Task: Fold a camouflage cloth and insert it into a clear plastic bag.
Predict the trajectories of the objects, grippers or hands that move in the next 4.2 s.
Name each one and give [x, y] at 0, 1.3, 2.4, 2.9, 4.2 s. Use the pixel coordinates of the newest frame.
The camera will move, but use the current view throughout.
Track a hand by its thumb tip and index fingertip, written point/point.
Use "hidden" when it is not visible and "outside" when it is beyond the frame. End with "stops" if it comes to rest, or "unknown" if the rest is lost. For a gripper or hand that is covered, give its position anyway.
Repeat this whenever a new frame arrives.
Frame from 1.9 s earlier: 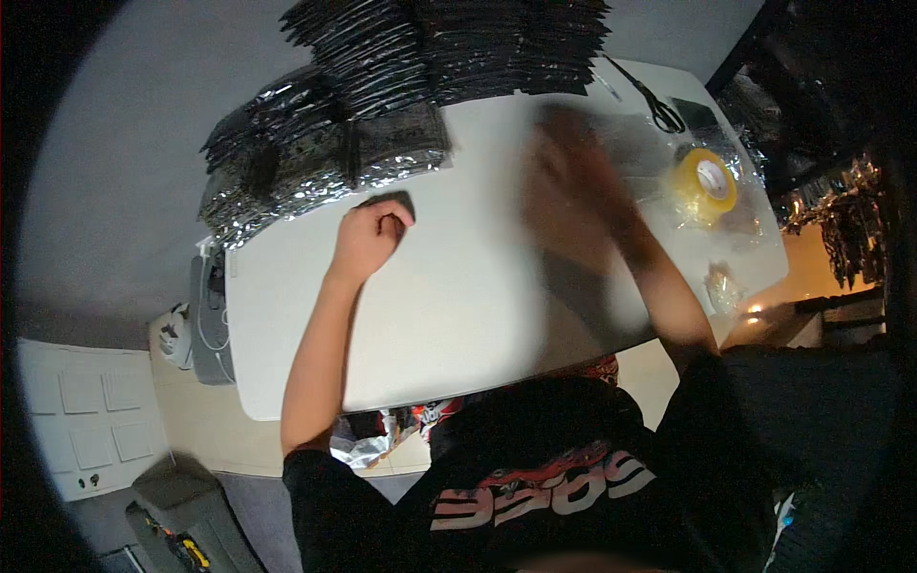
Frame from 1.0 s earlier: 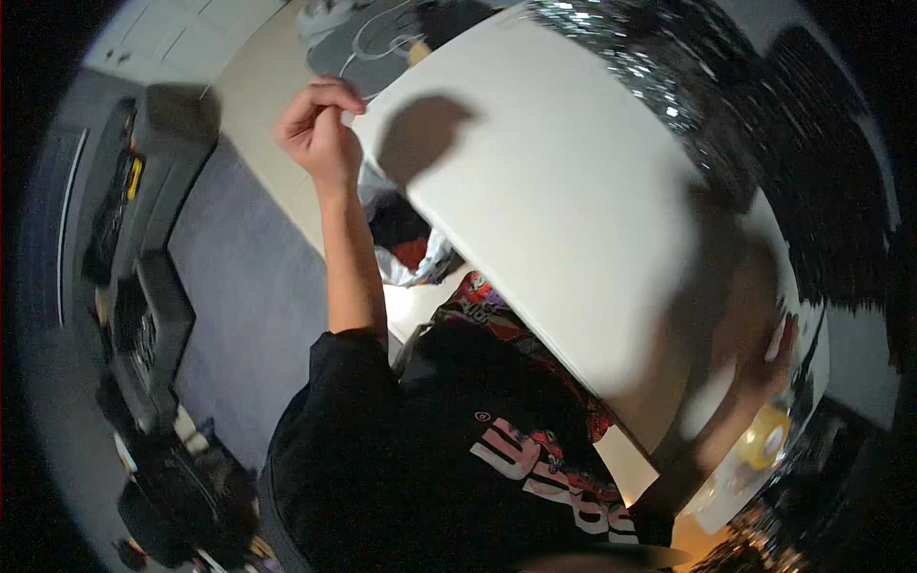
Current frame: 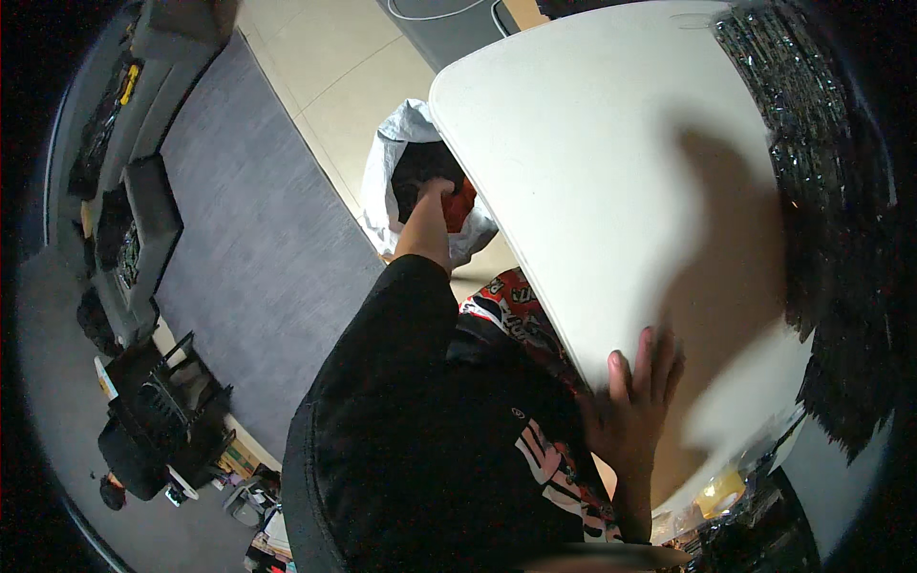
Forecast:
green camouflage cloth: hidden [619, 548] [712, 347] [732, 337] [744, 295]
left hand: [449, 196]/[444, 195] [704, 552]/[697, 557] [710, 277]/[711, 258] [764, 265]/[770, 235] [745, 158]/[731, 139]
right hand: [582, 393]/[614, 350] [592, 421]/[625, 394] [704, 404]/[729, 394] [739, 396]/[747, 388] [764, 402]/[764, 392]

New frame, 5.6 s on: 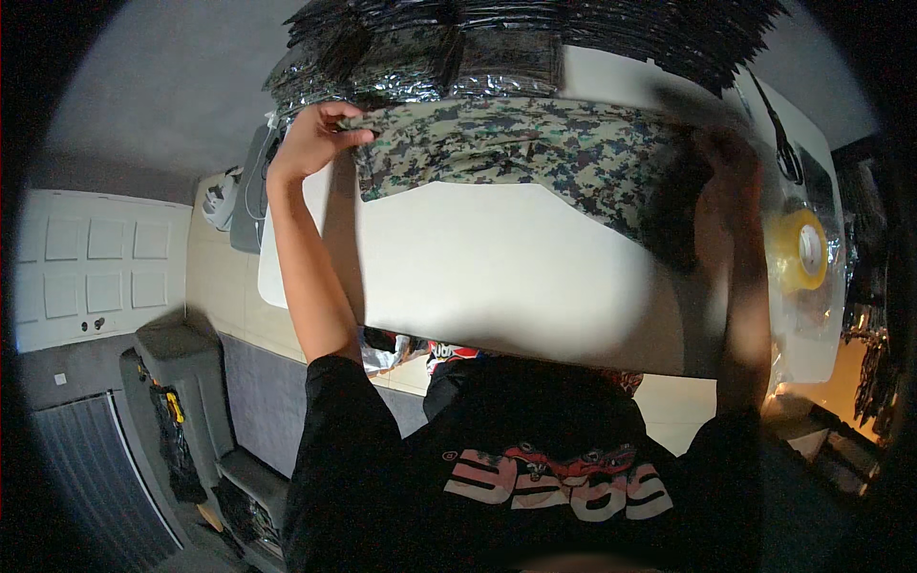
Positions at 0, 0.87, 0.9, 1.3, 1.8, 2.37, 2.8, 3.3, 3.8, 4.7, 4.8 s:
green camouflage cloth: [530, 146] [526, 168] [527, 167] [523, 166] [547, 219] [613, 237] [534, 274] [541, 191] [521, 173] [506, 171] [498, 168]
left hand: [374, 134]/[366, 125] [361, 128]/[369, 125] [384, 133]/[386, 129] [393, 131]/[385, 129] [478, 159]/[479, 139] [554, 308]/[543, 290] [525, 203]/[572, 192] [387, 141]/[386, 133] [367, 124]/[363, 124] [336, 182]/[326, 193] [319, 175]/[313, 189]
right hand: [698, 133]/[697, 125] [687, 166]/[694, 163] [680, 170]/[688, 165] [632, 200]/[636, 169] [607, 272]/[583, 274] [633, 188]/[639, 178] [587, 308]/[555, 323] [610, 223]/[622, 211] [665, 176]/[682, 162] [634, 256]/[650, 244] [632, 232]/[647, 224]

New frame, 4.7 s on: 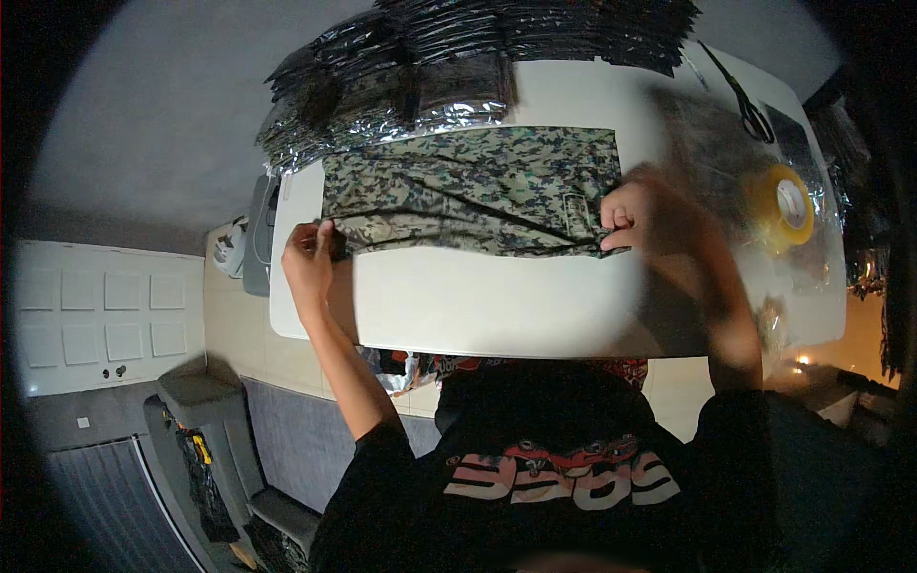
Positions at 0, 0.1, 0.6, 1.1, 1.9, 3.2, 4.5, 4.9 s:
green camouflage cloth: [473, 191] [465, 189] [472, 157] [479, 163] [481, 144] [472, 142] stops
left hand: [328, 223]/[321, 234] [312, 218]/[309, 232] [297, 213]/[282, 195] [291, 190]/[293, 179] [287, 147]/[291, 136] [290, 154]/[282, 145] [288, 154]/[276, 140] [287, 151]/[274, 140]
right hand: [609, 248]/[622, 233] [601, 225]/[614, 215] [639, 110]/[649, 125] [639, 110]/[644, 119] [656, 116]/[656, 105] [650, 121]/[654, 109] [650, 127]/[651, 114] [654, 119]/[657, 109]

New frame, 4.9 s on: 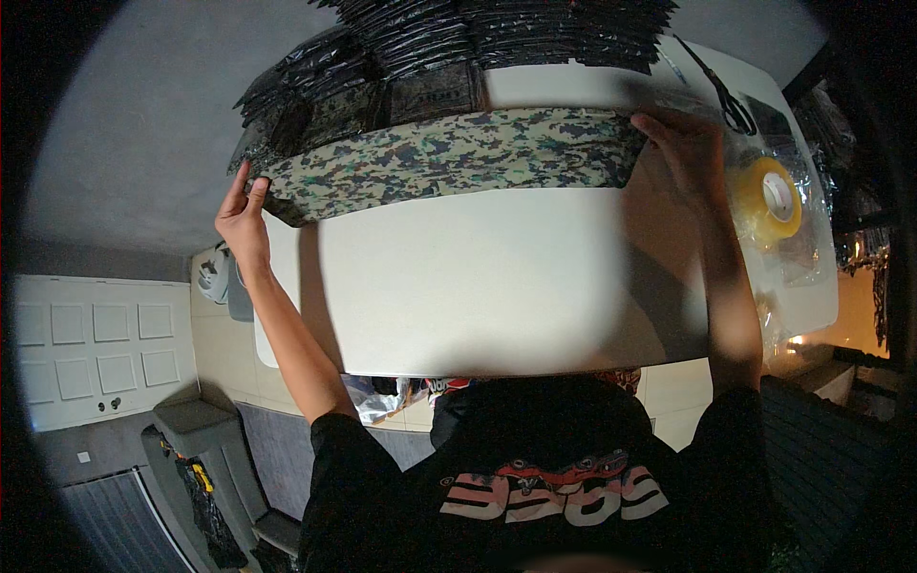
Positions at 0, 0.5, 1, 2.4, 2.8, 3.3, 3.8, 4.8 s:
green camouflage cloth: [447, 153] [445, 153] [430, 145] [489, 258] [487, 259] [476, 266] stops
left hand: [260, 177]/[247, 166] [257, 178]/[252, 180] [226, 193]/[220, 194] [372, 212]/[359, 187] [443, 274]/[414, 219] [357, 339]/[340, 340] [351, 356]/[339, 350] [334, 331]/[328, 312]
right hand: [632, 121]/[634, 110] [628, 123]/[632, 108] [678, 125]/[676, 111] [579, 180]/[587, 149] [546, 277]/[555, 214] [607, 303]/[612, 246] [601, 305]/[608, 240] [594, 290]/[601, 225]

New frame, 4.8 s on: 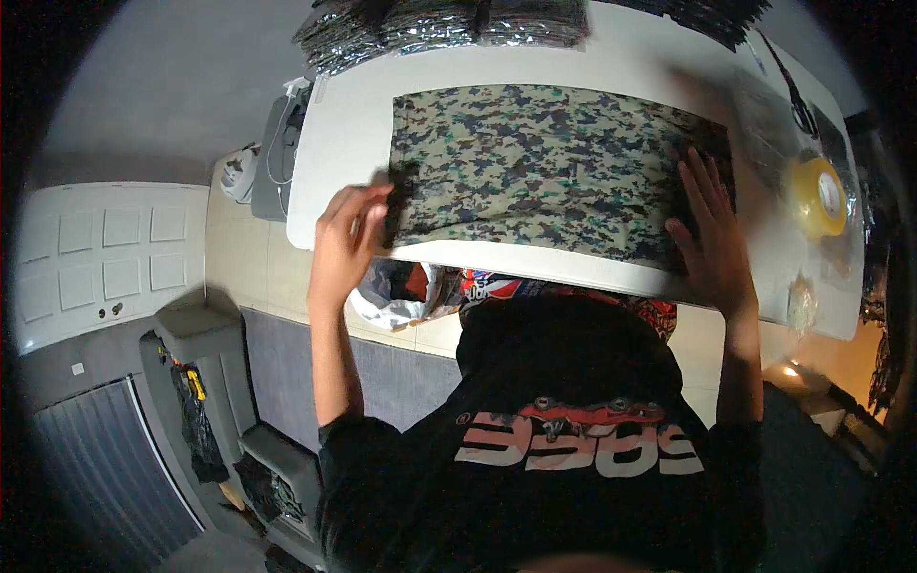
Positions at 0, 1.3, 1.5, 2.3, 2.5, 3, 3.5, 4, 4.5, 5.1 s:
left hand: [390, 211]/[385, 191] [384, 203]/[373, 208] [385, 208]/[374, 193] [399, 246]/[400, 222] [387, 240]/[394, 223] [385, 245]/[393, 227] [488, 150]/[470, 97] [461, 132]/[443, 86] [400, 251]/[395, 223] [388, 254]/[394, 237]
right hand: [668, 222]/[685, 162] [650, 231]/[676, 163] [652, 232]/[677, 163] unknown

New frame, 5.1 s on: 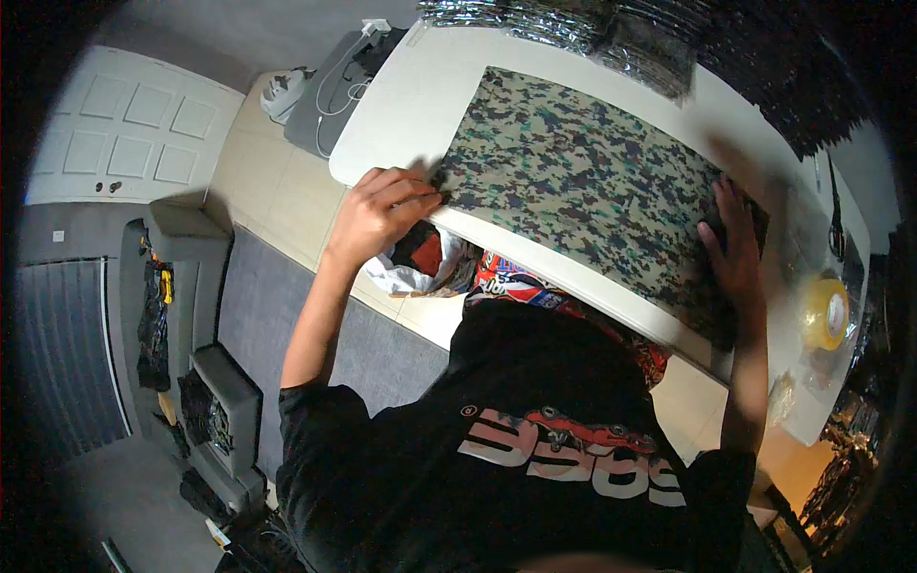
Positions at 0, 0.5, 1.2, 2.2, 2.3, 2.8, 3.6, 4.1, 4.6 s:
green camouflage cloth: [598, 183] [616, 192] [617, 199] [609, 200] [613, 195] [609, 227] [605, 234] stops
left hand: [422, 214]/[436, 199] [479, 166]/[524, 142] [512, 70]/[510, 58] [491, 65]/[489, 57] [487, 60]/[488, 51] [442, 155]/[442, 148] [425, 204]/[428, 195] [421, 203]/[435, 193] [413, 195]/[432, 191]
right hand: [703, 226]/[718, 183] [688, 223]/[716, 175] [745, 200]/[754, 188] [759, 210]/[759, 204] [764, 211]/[764, 206] [730, 329]/[735, 323] [726, 344]/[728, 339] [725, 346]/[735, 343] [717, 354]/[724, 346]

